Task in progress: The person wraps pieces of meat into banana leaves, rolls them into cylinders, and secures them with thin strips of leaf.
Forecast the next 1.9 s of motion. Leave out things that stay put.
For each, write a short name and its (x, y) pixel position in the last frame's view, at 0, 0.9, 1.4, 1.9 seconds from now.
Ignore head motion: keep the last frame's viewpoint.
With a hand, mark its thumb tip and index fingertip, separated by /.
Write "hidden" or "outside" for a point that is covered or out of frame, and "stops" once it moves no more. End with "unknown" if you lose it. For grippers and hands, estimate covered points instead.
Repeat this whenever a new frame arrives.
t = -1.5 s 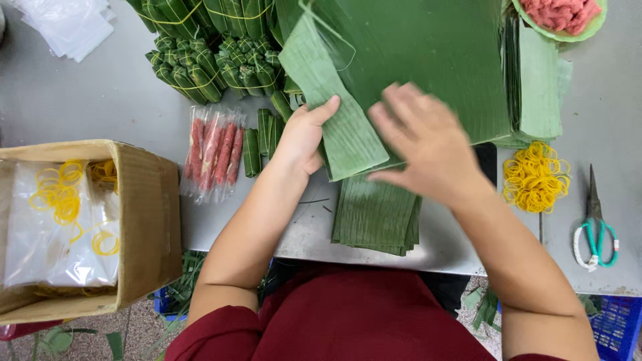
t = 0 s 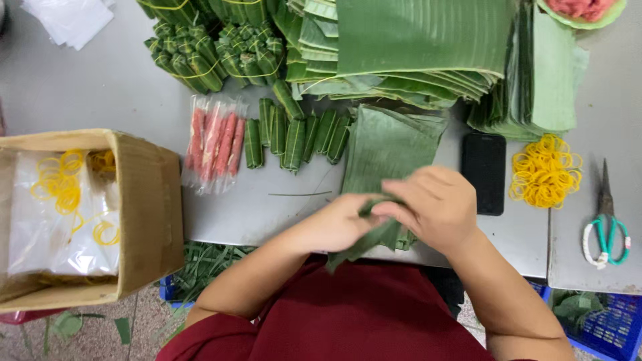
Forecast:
small light green banana leaf piece: (369, 233) (386, 180) stops
left hand: (384, 216)/(396, 206) (233, 131)/(222, 130) (356, 175)/(368, 174) (371, 194)/(366, 191)
right hand: (374, 220)/(384, 197) (366, 217)/(363, 190) (401, 200)/(396, 208) (388, 201)/(395, 196)

